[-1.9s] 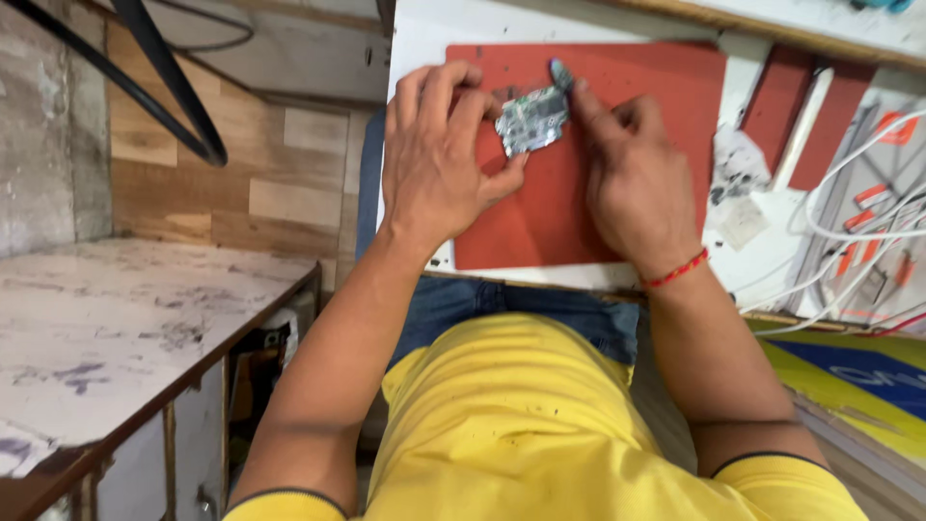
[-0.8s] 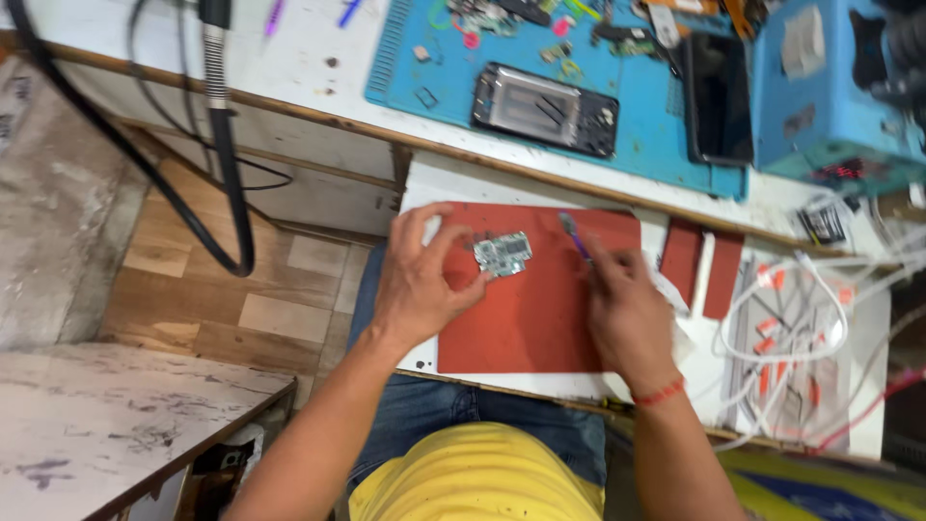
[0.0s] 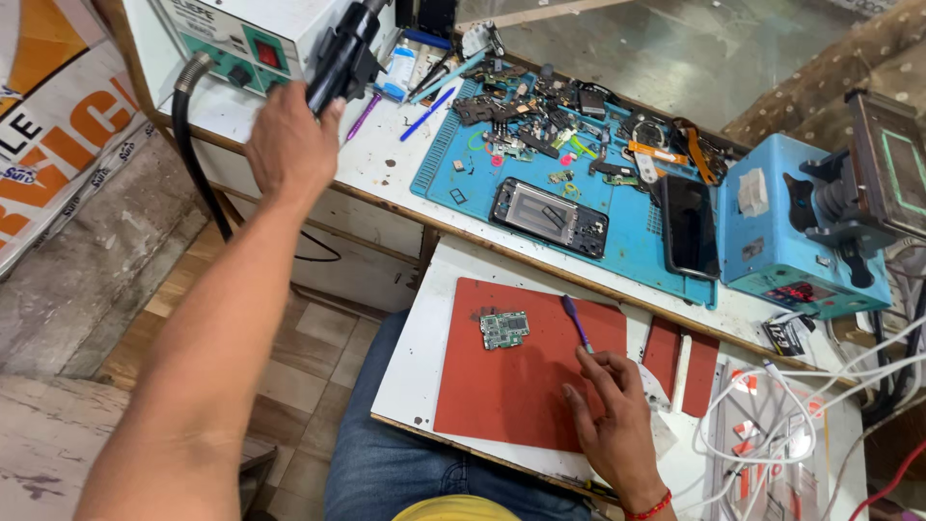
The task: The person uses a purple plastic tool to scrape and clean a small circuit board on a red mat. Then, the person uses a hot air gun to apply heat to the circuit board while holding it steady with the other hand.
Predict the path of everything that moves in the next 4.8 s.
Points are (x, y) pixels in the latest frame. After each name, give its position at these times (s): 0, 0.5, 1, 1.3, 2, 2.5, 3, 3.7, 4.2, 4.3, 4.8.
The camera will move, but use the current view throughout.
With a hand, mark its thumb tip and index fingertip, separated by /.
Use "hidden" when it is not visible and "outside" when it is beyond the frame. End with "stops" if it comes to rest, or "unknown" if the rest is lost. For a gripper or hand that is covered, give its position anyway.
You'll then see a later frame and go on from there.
purple plastic toothbrush: (583, 336) (569, 341) (556, 347) (548, 350) (595, 345) stops
black hot air gun with hose: (337, 61) (467, 345) (375, 351) (387, 353) (398, 363) (390, 364) (387, 350) (392, 356) (389, 354) (403, 378) (407, 371)
left hand: (343, 104)/(308, 98) (446, 359)/(440, 329) (416, 336)/(428, 330) (436, 338)/(435, 321) (452, 358)/(452, 337) (444, 349)/(441, 326) (438, 333)/(432, 313) (441, 338)/(431, 315) (440, 345)/(426, 321) (459, 379)/(451, 345) (462, 373)/(456, 340)
right hand: (569, 392)/(578, 351) (518, 375)/(535, 336) (476, 376)/(504, 328) (552, 365)/(558, 351) (520, 345)/(499, 312) (514, 341)/(504, 311) (515, 337)/(508, 306) (511, 342)/(505, 312) stops

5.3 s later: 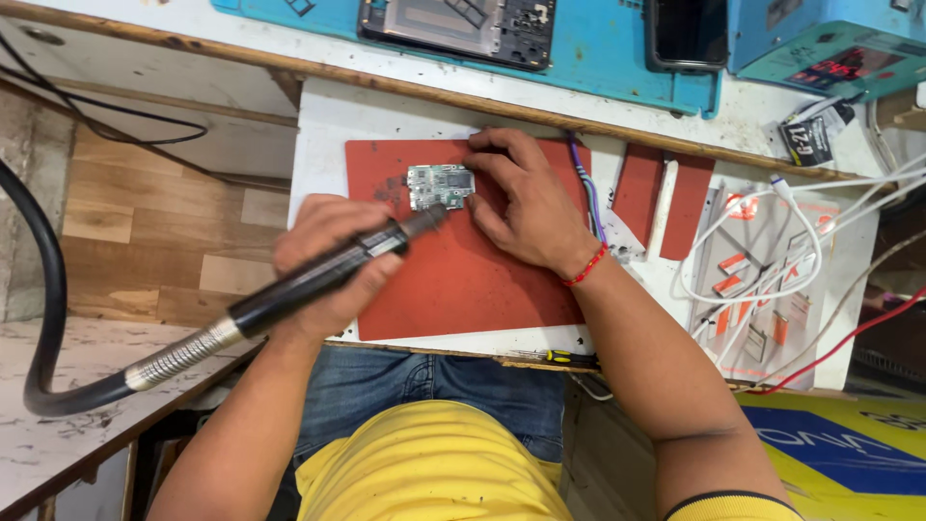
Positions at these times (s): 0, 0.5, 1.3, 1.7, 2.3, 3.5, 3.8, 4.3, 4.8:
small green circuit board: (440, 187) (432, 201) (429, 207) (431, 201) (428, 199) (430, 202) (423, 196) (433, 202) (437, 194)
black hot air gun with hose: (321, 278) (307, 265) (296, 262) (303, 259) (311, 276) (308, 273) (325, 273) (308, 276) (299, 263)
left hand: (400, 259)/(380, 219) (376, 233)/(355, 196) (376, 240)/(357, 204) (375, 234)/(356, 199) (392, 257)/(375, 225) (385, 257)/(361, 212) (402, 268)/(382, 221) (384, 259)/(361, 217) (371, 236)/(348, 200)
right hand: (474, 199)/(468, 161) (474, 206)/(456, 169) (470, 210)/(454, 174) (470, 201)/(457, 167) (470, 204)/(456, 168) (475, 204)/(461, 168) (468, 214)/(456, 173) (471, 208)/(459, 171) (470, 217)/(455, 169)

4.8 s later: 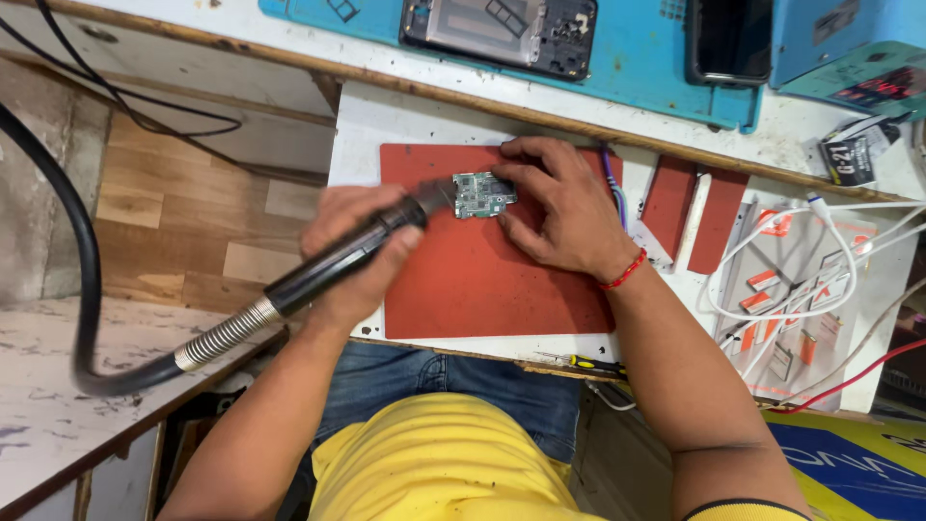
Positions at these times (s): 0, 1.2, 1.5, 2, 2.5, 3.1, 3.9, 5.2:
black hot air gun with hose: (347, 255) (345, 254) (358, 262) (364, 271) (369, 278) (347, 255) (360, 272) (339, 257)
left hand: (417, 232)/(396, 196) (413, 227)/(390, 188) (439, 257)/(421, 209) (444, 267)/(425, 219) (447, 272)/(430, 227) (418, 233)/(394, 193) (436, 261)/(418, 218) (408, 233)/(390, 200)
right hand: (510, 218)/(499, 170) (509, 209)/(499, 172) (509, 211)/(500, 172) (508, 209)/(498, 174) (510, 208)/(500, 172) (514, 201)/(505, 166) stops

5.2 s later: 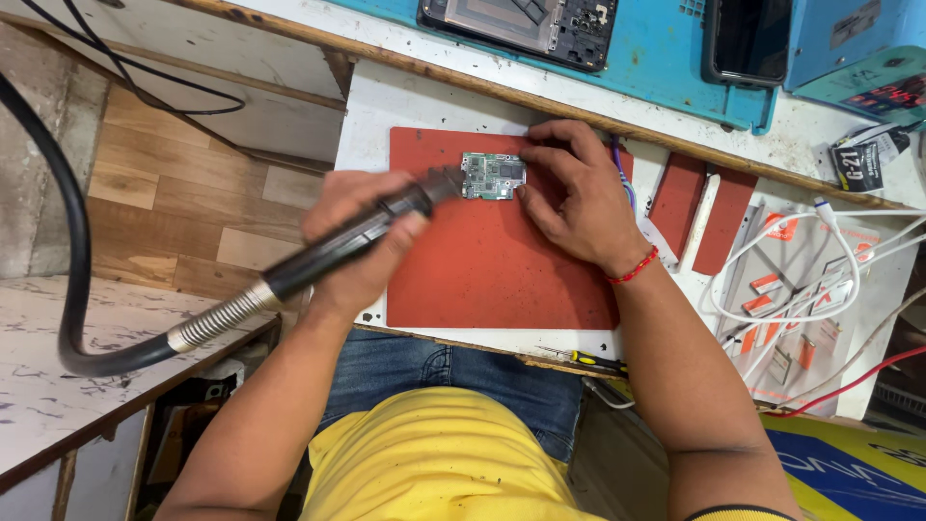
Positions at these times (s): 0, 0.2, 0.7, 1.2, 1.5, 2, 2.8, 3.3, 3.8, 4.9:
small green circuit board: (493, 175) (490, 175) (479, 191) (481, 190) (489, 183) (494, 178) (487, 182) (484, 183) (480, 185) (477, 176)
black hot air gun with hose: (347, 242) (365, 256) (361, 244) (358, 238) (351, 243) (353, 254) (350, 245) (353, 245) (340, 246) (369, 263)
left hand: (420, 219)/(402, 185) (445, 245)/(425, 200) (442, 236)/(424, 193) (436, 222)/(415, 179) (428, 223)/(406, 184) (436, 237)/(414, 194) (427, 222)/(405, 187) (430, 228)/(409, 190) (414, 215)/(393, 180) (449, 258)/(431, 208)
right hand: (524, 190)/(522, 152) (523, 190)/(521, 152) (514, 205)/(510, 169) (514, 205)/(512, 170) (522, 197)/(521, 159) (507, 208)/(513, 154) (518, 208)/(507, 161) (517, 194)/(513, 154) stops

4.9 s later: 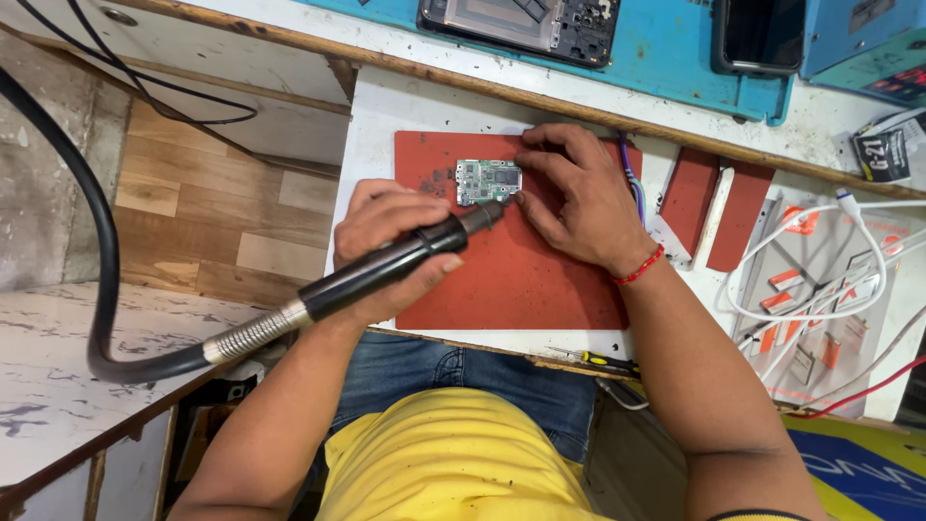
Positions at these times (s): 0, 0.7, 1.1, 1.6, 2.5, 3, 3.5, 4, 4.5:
black hot air gun with hose: (382, 268) (378, 266) (373, 260) (382, 259) (360, 243) (367, 245) (378, 257) (376, 260) (380, 272)
left hand: (460, 262)/(442, 213) (454, 257)/(432, 211) (449, 256)/(432, 213) (451, 247)/(434, 207) (418, 217)/(396, 182) (438, 228)/(416, 185) (453, 248)/(430, 196) (455, 253)/(436, 208) (458, 266)/(439, 215)

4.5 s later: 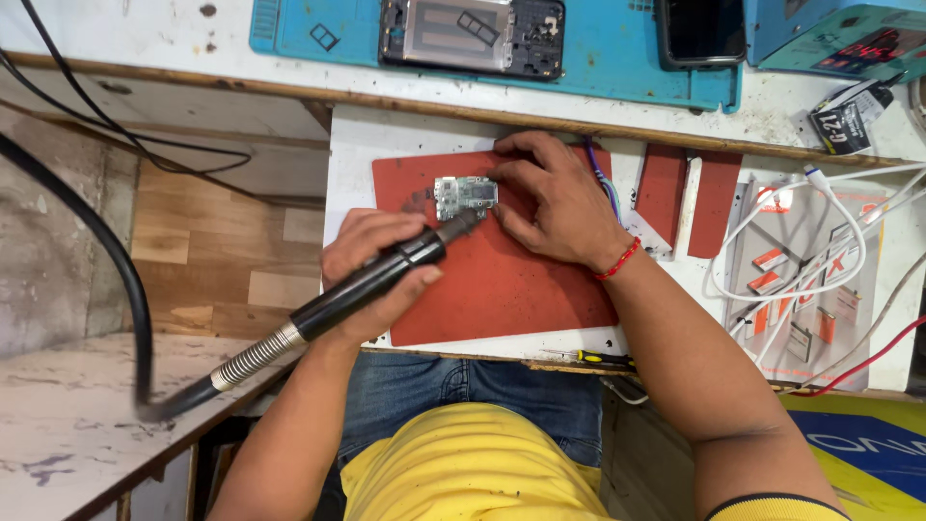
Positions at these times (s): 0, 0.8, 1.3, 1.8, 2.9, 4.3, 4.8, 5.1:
black hot air gun with hose: (368, 285) (360, 275) (348, 268) (338, 261) (367, 292) (365, 275) (355, 269) (347, 265)
left hand: (443, 272)/(419, 226) (429, 260)/(407, 219) (410, 245)/(383, 214) (409, 240)/(380, 204) (442, 286)/(422, 238) (437, 262)/(417, 222) (427, 242)/(402, 206) (416, 236)/(391, 198)

